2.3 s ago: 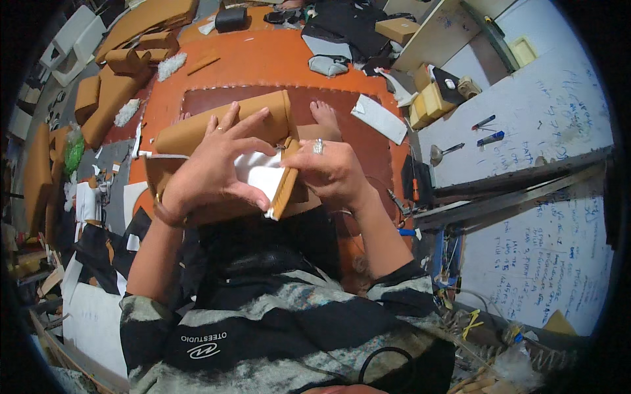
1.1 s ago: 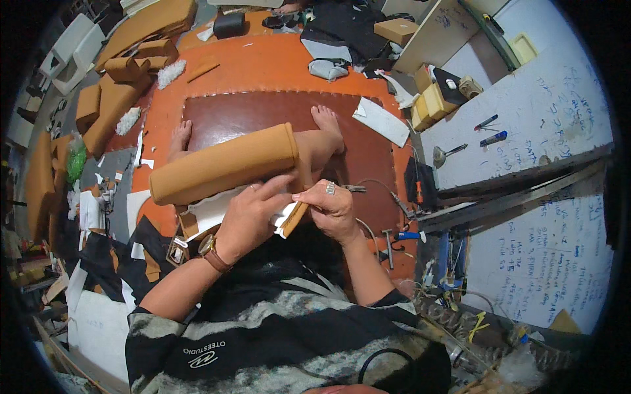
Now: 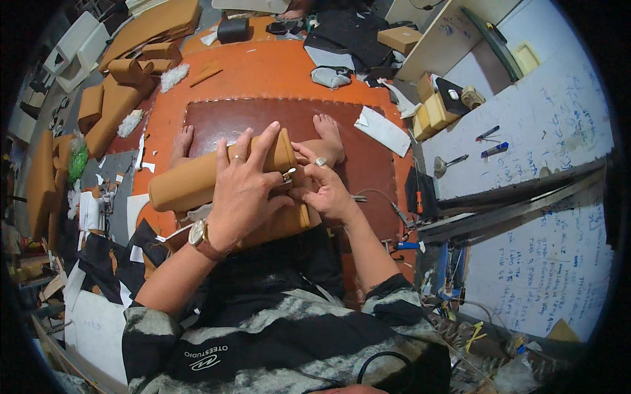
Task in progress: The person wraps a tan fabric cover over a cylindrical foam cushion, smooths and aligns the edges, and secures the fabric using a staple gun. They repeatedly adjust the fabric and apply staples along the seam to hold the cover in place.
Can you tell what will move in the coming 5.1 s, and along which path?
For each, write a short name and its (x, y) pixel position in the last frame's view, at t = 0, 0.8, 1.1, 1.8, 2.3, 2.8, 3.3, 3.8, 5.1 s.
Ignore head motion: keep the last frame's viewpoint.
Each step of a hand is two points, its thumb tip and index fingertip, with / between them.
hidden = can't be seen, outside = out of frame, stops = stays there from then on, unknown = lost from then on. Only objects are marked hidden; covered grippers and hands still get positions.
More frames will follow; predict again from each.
tan fabric-covered cushion: (233, 190) (233, 193) (231, 197) (251, 179) (249, 184) (251, 184) (225, 190) (230, 190) (235, 195)
left hand: (281, 195)/(276, 184) (277, 195)/(269, 188) (287, 259)/(292, 242) (286, 227)/(298, 195) (301, 225)/(301, 198) (289, 228)/(291, 206) (277, 234)/(279, 205) (280, 232)/(286, 205) (285, 230)/(288, 199)
right hand: (290, 195)/(290, 181) (282, 190)/(290, 136) (285, 202)/(300, 151) (296, 169)/(297, 135) (299, 177)/(292, 138) (301, 183)/(307, 146) (290, 194)/(296, 179) (293, 186)/(304, 153) (327, 255)/(331, 254)

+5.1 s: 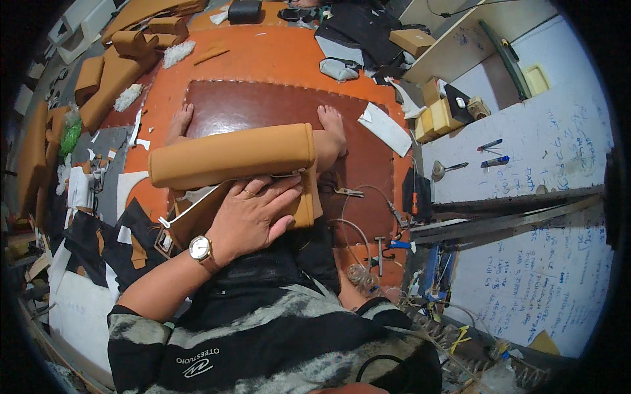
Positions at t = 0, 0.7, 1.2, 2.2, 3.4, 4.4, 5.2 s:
tan fabric-covered cushion: (237, 179) (242, 177) (250, 175) (254, 182) (233, 192) stops
yellow pneumatic staple gun: hidden (342, 219) (363, 202) (354, 184) hidden hidden hidden
left hand: (289, 220)/(296, 189) (293, 219)/(300, 191) (295, 218)/(303, 189) (297, 223)/(303, 195) (253, 44)/(252, 30) (263, 110)/(264, 100) (241, 108)/(239, 100)
right hand: (320, 247)/(324, 246) (332, 233)/(335, 231) (364, 211)/(356, 185) (368, 196)/(363, 173) (320, 55)/(326, 39) (226, 70)/(233, 78) (199, 74)/(207, 82)

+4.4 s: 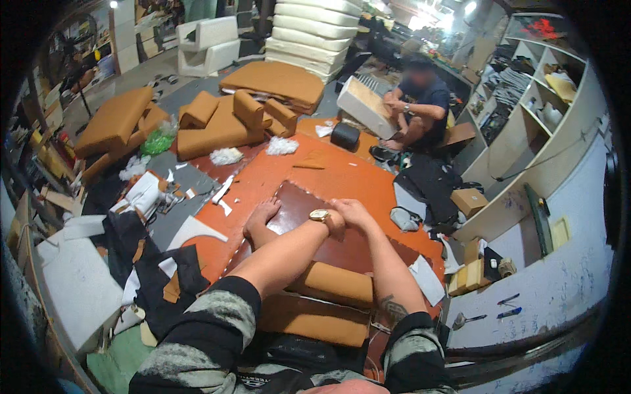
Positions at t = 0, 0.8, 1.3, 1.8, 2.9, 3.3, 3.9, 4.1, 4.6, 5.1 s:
tan fabric-covered cushion: (317, 301) (317, 301) (317, 301) (317, 301) (311, 269) (293, 287) (303, 290) (308, 283) (304, 284) (299, 307)
left hand: (339, 241)/(341, 233) (324, 233)/(323, 225) (324, 233)/(323, 224) (330, 226)/(327, 217) (274, 324)/(271, 282) (256, 325)/(259, 300) (275, 345)/(291, 322) (300, 333)/(310, 303) (291, 321)/(288, 302) (254, 336)/(244, 317)
right hand: (329, 201)/(329, 207) (313, 197)/(313, 203) (312, 202)/(312, 205) (300, 200)/(291, 208) (376, 280)/(366, 264) (339, 311)/(349, 292) (331, 335)/(324, 321) (353, 332)/(357, 320) (341, 309)/(348, 299) (392, 310)/(389, 308)

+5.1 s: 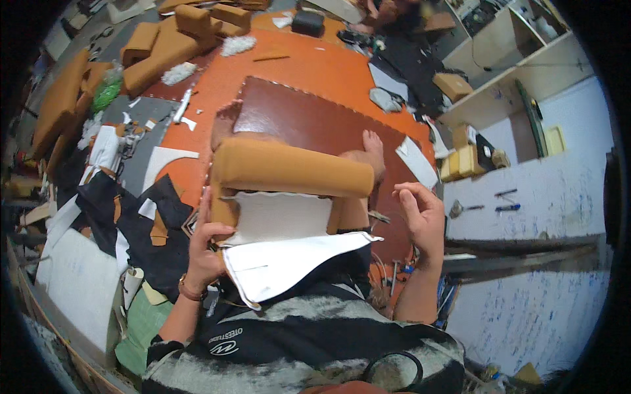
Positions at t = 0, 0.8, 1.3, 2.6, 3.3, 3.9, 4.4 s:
tan fabric-covered cushion: (291, 202) (298, 185) (299, 183) (293, 184) (293, 179) (292, 181) (287, 181)
left hand: (248, 251)/(231, 231) (254, 216)/(241, 189) (364, 214)/(357, 212) (340, 229)/(339, 225) (344, 228)/(343, 224) (335, 245)/(341, 238) (330, 235)/(330, 228)
right hand: (399, 193)/(395, 190) (364, 220)/(359, 215) (367, 224)/(359, 229) (345, 238)/(353, 233) (337, 237)/(345, 236) (359, 209)/(373, 173) (348, 191)/(353, 165)

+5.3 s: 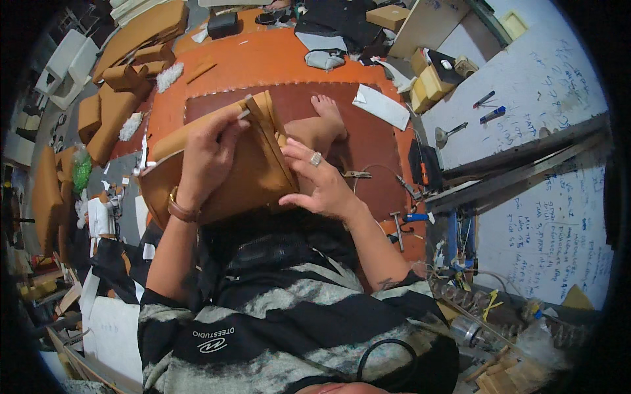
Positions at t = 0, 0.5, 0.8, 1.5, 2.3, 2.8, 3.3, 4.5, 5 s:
tan fabric-covered cushion: (225, 160) (223, 162) (225, 178) (230, 182) (230, 180) (230, 179) (227, 177) (238, 181) (242, 183)
yellow pneumatic staple gun: hidden hidden hidden hidden hidden hidden hidden (359, 171) (347, 166)
left hand: (243, 123)/(242, 115) (253, 143)/(246, 126) (261, 170)/(256, 158) (271, 176)/(266, 169) (288, 230)/(291, 196) (286, 220)/(286, 174) (283, 223)/(287, 178) (294, 218)/(298, 177) (298, 220)/(300, 179)
right hand: (283, 202)/(284, 170) (278, 180)/(281, 168) (287, 206)/(298, 198) (293, 172)/(290, 163) (278, 166)/(279, 120) (285, 158)/(284, 126) (340, 242)/(342, 244) (375, 178)/(345, 155) (356, 179)/(334, 156)

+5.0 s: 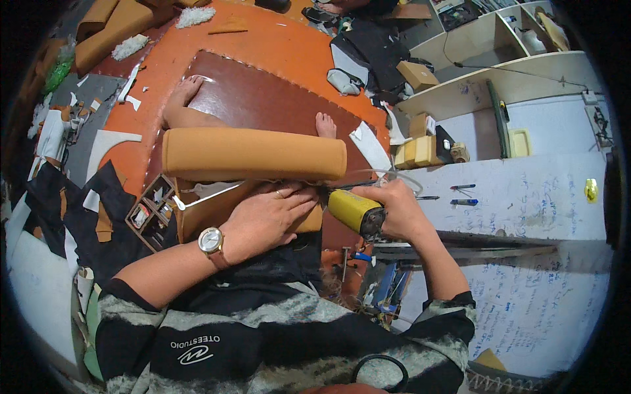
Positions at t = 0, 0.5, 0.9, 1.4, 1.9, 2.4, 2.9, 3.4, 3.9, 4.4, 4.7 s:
tan fabric-covered cushion: (251, 179) (253, 181) (253, 182) (249, 181) (255, 184) (248, 182) (236, 185) (244, 165) (242, 166) (231, 180) (230, 182)
yellow pneumatic staple gun: (359, 207) (357, 196) (358, 200) (354, 203) (324, 230) hidden hidden hidden hidden hidden hidden
left hand: (293, 237)/(311, 201) (293, 240)/(313, 203) (293, 238)/(313, 203) (289, 242)/(307, 204) (256, 297)/(269, 251) (219, 265)/(204, 217) (227, 263)/(215, 227) (240, 231)/(219, 195) (201, 202)/(197, 177) (204, 201)/(171, 136) (206, 191)/(199, 117)
right hand: (361, 221)/(352, 194) (371, 216)/(357, 194) (373, 216)/(364, 194) (362, 222)/(359, 205) (314, 242)/(315, 232) (284, 251)/(284, 201) (248, 258)/(230, 250) (242, 174)/(263, 155) (195, 142)/(206, 128) (195, 191)/(206, 180) (205, 183)/(225, 177)

